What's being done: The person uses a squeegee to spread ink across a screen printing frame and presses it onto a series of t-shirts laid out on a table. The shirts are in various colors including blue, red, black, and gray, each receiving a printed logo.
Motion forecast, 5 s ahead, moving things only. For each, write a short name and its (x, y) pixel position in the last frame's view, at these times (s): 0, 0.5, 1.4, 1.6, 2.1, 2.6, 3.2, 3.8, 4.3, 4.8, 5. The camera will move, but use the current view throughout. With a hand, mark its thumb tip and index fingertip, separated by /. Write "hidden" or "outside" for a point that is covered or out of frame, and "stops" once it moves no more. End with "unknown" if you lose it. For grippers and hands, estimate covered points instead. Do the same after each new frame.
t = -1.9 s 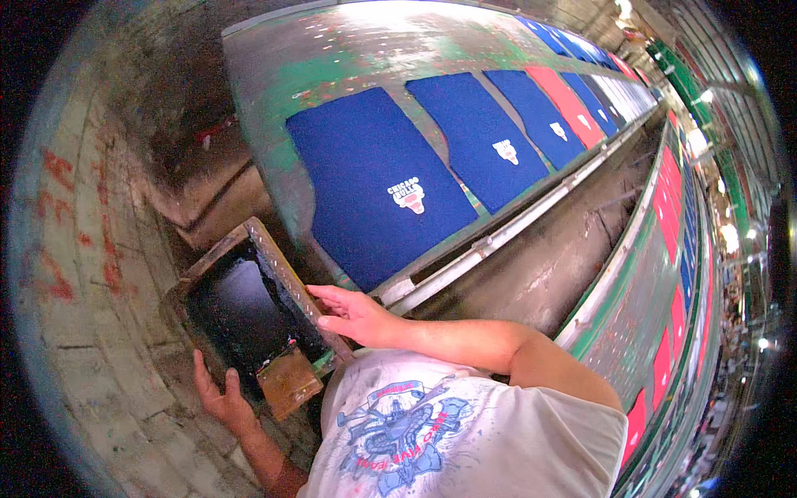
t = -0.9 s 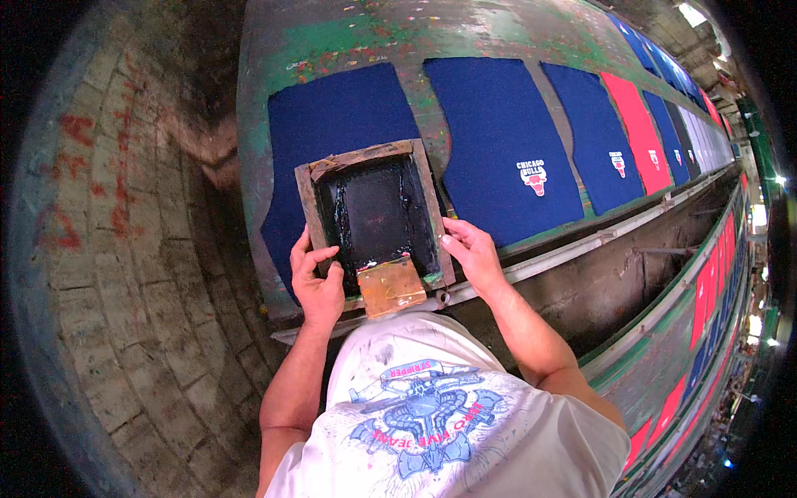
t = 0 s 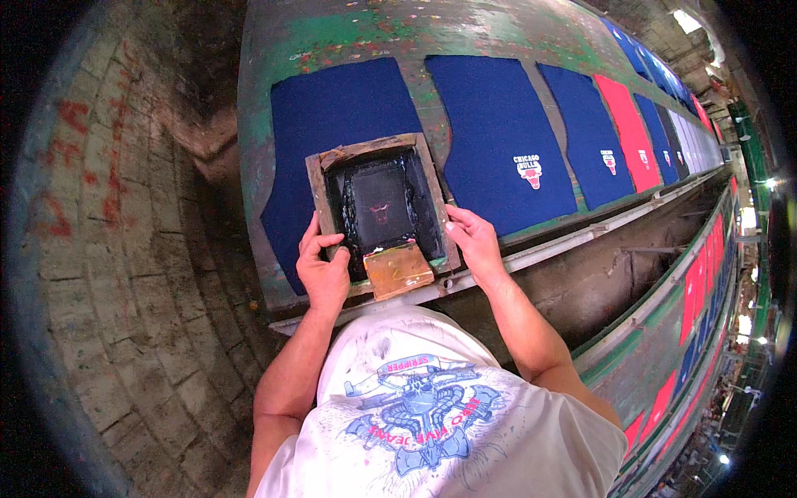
wooden squeegee: (398, 270) (399, 269) (396, 275) (394, 274) (390, 271) (388, 258) (388, 259) (393, 261) (369, 170) (388, 265) (384, 231)
right hand: (444, 226)/(444, 207) (446, 227)/(445, 206) (446, 240)/(443, 213) (446, 237)/(442, 211) (413, 295)/(397, 277) (413, 271)/(397, 257) (413, 273)/(395, 257) (414, 266)/(396, 257) (386, 176)/(367, 168) (403, 275)/(383, 265) (403, 227)/(380, 224)

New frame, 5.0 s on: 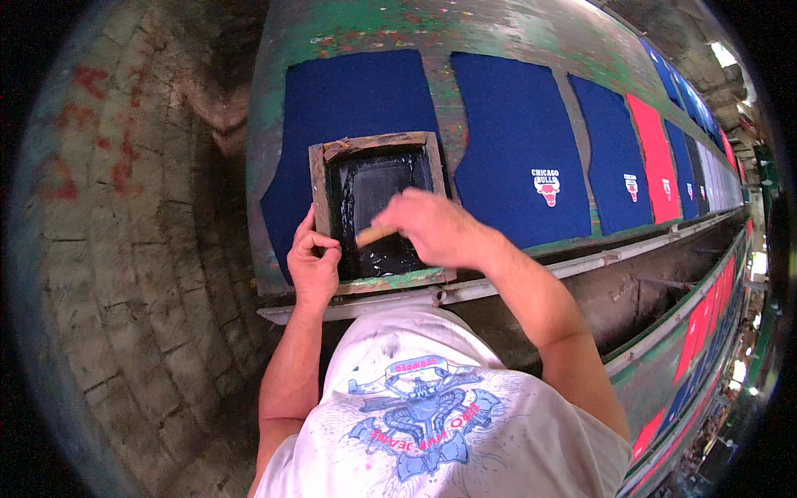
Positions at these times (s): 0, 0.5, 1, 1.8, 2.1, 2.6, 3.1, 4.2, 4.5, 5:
wooden screen printing frame: (380, 210) (377, 210) (380, 210) (468, 187) (535, 189) (537, 196) stops
wooden squeegee: (382, 232) (379, 242) (387, 276) (475, 268) (540, 252) (543, 250) (543, 250) (551, 248) (554, 240) (552, 162)
left hand: (333, 248)/(334, 245) (332, 249)/(334, 245) (336, 247)/(337, 242) (411, 238)/(415, 236) (493, 224)/(498, 222) stops
right hand: (404, 230)/(380, 224) (391, 257)/(370, 244) (426, 266)/(431, 228) (519, 262)/(526, 216) (571, 248)/(575, 211) (576, 245)/(579, 210) (578, 245)/(580, 210) (563, 265)/(559, 246) (568, 250)/(557, 237) (558, 170)/(547, 159)

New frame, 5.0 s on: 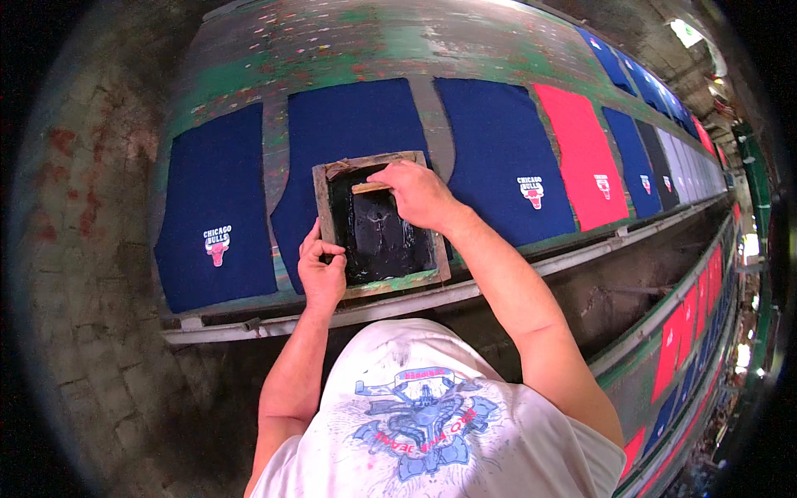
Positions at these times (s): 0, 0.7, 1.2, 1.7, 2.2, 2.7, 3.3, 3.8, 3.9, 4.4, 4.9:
wooden screen printing frame: (379, 224) (370, 224) (377, 224) (377, 224) (428, 190) (531, 191) (527, 200) (527, 202) (526, 202) (526, 202) (519, 202)
wooden squeegee: (376, 186) (379, 195) (387, 273) (390, 279) (450, 261) (550, 243) stops
left hand: (339, 257)/(340, 253) (328, 259)/(328, 255) (335, 260)/(336, 256) (335, 261)/(335, 259) (376, 239)/(376, 240) (498, 224)/(503, 222) (491, 229)/(494, 226) stops
right hand: (392, 192)/(375, 183) (391, 202)/(371, 195) (400, 289)/(380, 276) (430, 262)/(432, 227) (489, 257)/(482, 224) (569, 240)/(564, 219) (567, 239)/(559, 219) (566, 238)/(560, 218) (565, 238)/(559, 217) (564, 239)/(558, 217) (564, 243)/(567, 222)

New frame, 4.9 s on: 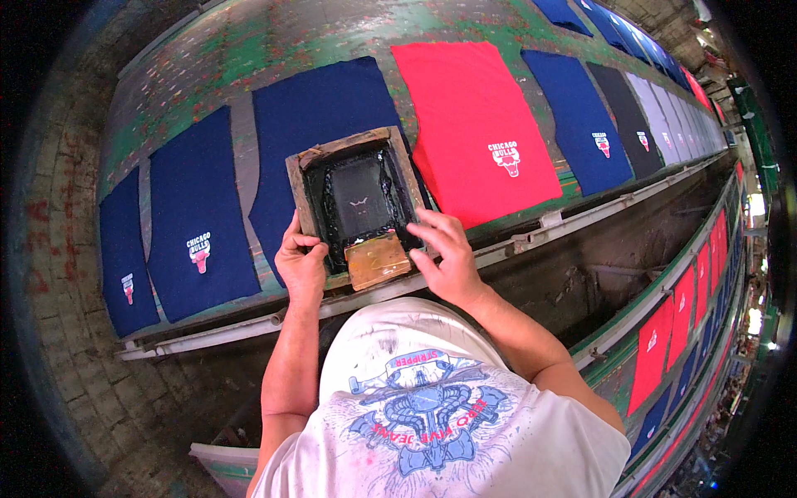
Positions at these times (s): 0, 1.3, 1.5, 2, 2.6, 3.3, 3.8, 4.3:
wooden screen printing frame: (361, 207) (361, 206) (358, 205) (360, 207) (363, 202) (361, 203) (371, 186) (388, 154)
wooden squeegee: (377, 260) (353, 182) (362, 225) (361, 188) (377, 247) (379, 255) (389, 249) (410, 223)
left hand: (323, 244)/(317, 243) (313, 243)/(309, 217) (309, 242)/(307, 218) (311, 238)/(309, 217) (324, 232)/(316, 214) (323, 243)/(316, 218) (324, 237)/(318, 218) (353, 220)/(333, 201)
right hand: (414, 256)/(411, 230) (372, 187)/(350, 180) (377, 233)/(358, 225) (382, 185)/(358, 184) (398, 253)/(369, 246) (415, 242)/(416, 214) (433, 247)/(430, 215) (509, 142)/(511, 117)

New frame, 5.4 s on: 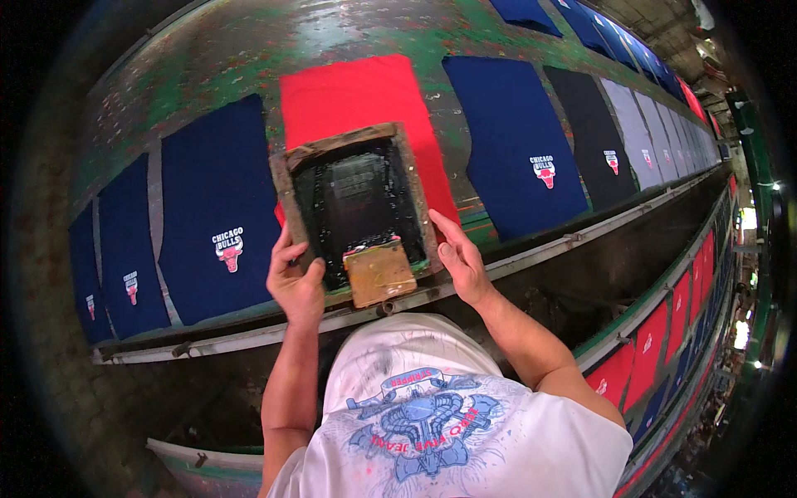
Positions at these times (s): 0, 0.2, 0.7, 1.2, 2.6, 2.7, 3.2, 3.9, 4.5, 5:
wooden screen printing frame: (357, 212) (386, 212) (388, 215) (388, 215) (386, 220) (388, 216) stops
wooden squeegee: (379, 274) (404, 270) (406, 270) (404, 267) (405, 234) (407, 222) (415, 226) (400, 225) (381, 168) (407, 247)
left hand: (317, 262)/(304, 248) (344, 255)/(339, 242) (347, 255)/(342, 246) (347, 254)/(340, 246) (338, 248)/(338, 221) stops
right hand: (438, 243)/(432, 212) (456, 245)/(455, 215) (454, 246)/(457, 212) (449, 246)/(454, 213) (430, 234)/(414, 223) (433, 224)/(414, 211) (427, 227)/(412, 211) (404, 223)/(386, 219) (399, 167)/(377, 161) (429, 244)/(408, 241)

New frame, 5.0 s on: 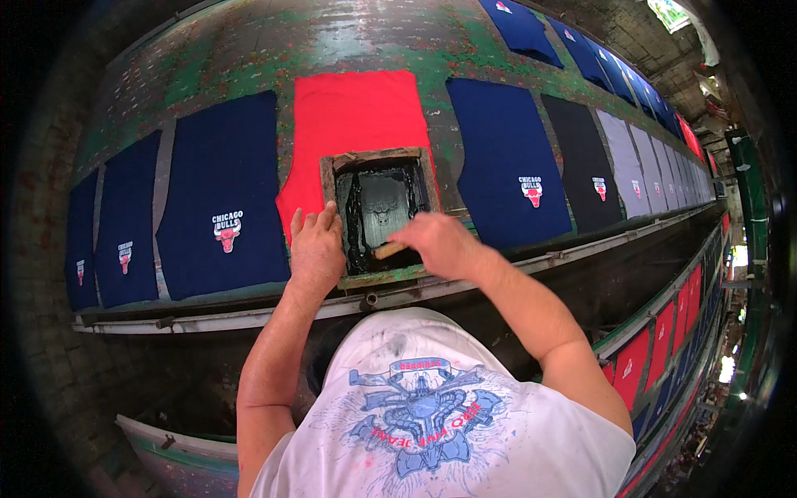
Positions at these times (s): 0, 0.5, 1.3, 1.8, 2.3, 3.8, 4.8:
wooden screen printing frame: (384, 217) (382, 216) (374, 216) (379, 217) (384, 214) (525, 201) (525, 200)
wooden squeegee: (396, 247) (382, 199) (391, 267) (391, 267) (396, 271) (538, 242) (538, 241)
left hand: (332, 237)/(334, 217) (330, 238)/(333, 217) (328, 237)/(324, 217) (332, 247)/(324, 222) (336, 254)/(338, 241) (495, 226)/(496, 220) (496, 224)/(497, 220)
right hand: (417, 246)/(397, 241) (399, 202)/(380, 196) (431, 268)/(425, 248) (439, 255)/(435, 226) (437, 278)/(432, 243) (561, 240)/(558, 224) (562, 234)/(560, 219)

